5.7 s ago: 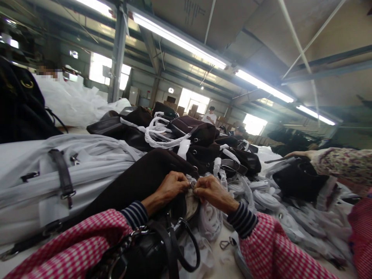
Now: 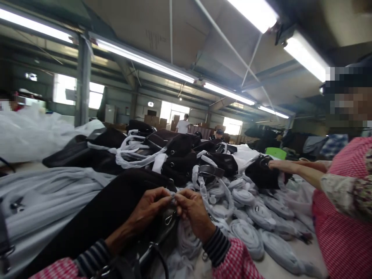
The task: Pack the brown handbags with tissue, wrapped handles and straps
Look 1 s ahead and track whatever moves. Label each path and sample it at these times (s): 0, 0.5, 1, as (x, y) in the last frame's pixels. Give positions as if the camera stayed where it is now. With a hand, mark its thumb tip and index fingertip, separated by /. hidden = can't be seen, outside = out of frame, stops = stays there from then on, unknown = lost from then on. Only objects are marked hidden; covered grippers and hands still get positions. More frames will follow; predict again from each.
dark brown handbag with chain: (119, 225) (122, 218) (131, 207)

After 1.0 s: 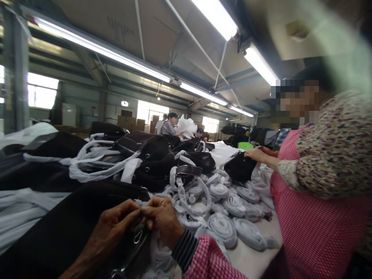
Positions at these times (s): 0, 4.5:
dark brown handbag with chain: (87, 231) (220, 175)
dark brown handbag with wrapped strap: (152, 175) outside
left hand: (144, 210)/(140, 220) (24, 272)/(39, 244)
right hand: (140, 207)/(146, 213) outside

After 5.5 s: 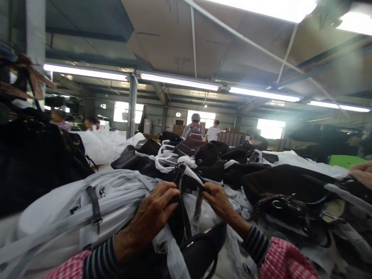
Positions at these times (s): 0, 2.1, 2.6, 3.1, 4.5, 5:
dark brown handbag with wrapped strap: (183, 232) (191, 195) (181, 217) (181, 222) (171, 229) (161, 228)
right hand: (204, 191)/(204, 194) (245, 213)/(237, 196) (274, 257)/(258, 233) (240, 221)/(232, 207) (227, 168)/(226, 179) (198, 154)/(202, 158)

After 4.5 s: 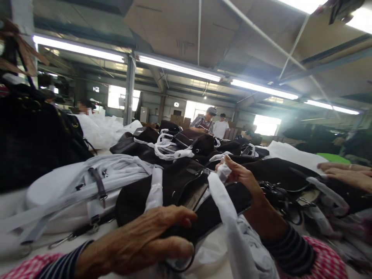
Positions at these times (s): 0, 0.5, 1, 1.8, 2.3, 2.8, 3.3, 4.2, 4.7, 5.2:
dark brown handbag with wrapped strap: (171, 201) (163, 201) (177, 199) (191, 213) (177, 219) (166, 211) (163, 207) (171, 199) (175, 208) (179, 217)
right hand: (223, 154)/(221, 164) (198, 142)/(201, 145) (208, 152)/(206, 155) (213, 168)/(208, 165) (208, 182)/(207, 192) (215, 225)/(209, 225) (200, 192)/(196, 192) (213, 201)/(209, 206) (239, 170)/(237, 177) (210, 204)/(208, 195)

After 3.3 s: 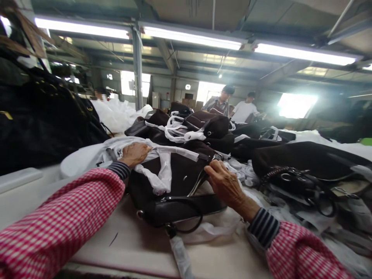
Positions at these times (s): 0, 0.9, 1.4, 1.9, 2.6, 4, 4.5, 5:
dark brown handbag with wrapped strap: (174, 186) (182, 180) (185, 188) (190, 197) (188, 195) (183, 171) (189, 162) (184, 179)
left hand: (151, 147)/(147, 152) (203, 190)/(201, 189) unknown
right hand: (211, 175)/(207, 174) (225, 184)/(221, 189) (261, 152)/(257, 160) (222, 187)/(220, 178) (210, 178)/(210, 178) (204, 177)/(206, 174) (201, 179)/(203, 171) (211, 175)/(208, 173)

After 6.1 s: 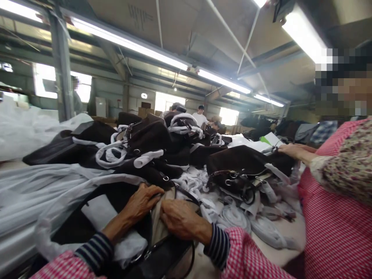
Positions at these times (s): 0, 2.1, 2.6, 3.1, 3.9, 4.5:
dark brown handbag with wrapped strap: (125, 225) (110, 231) (110, 240) (117, 234) (117, 229) (114, 236)
small green packet: hidden outside hidden hidden (155, 198) hidden
left hand: (159, 197)/(165, 195) (130, 188)/(127, 191) (137, 192)/(136, 196) (149, 209)/(147, 216) (148, 214)/(153, 213) (146, 206)/(147, 212)
right hand: (164, 214)/(166, 215) (164, 223)/(159, 221) unknown

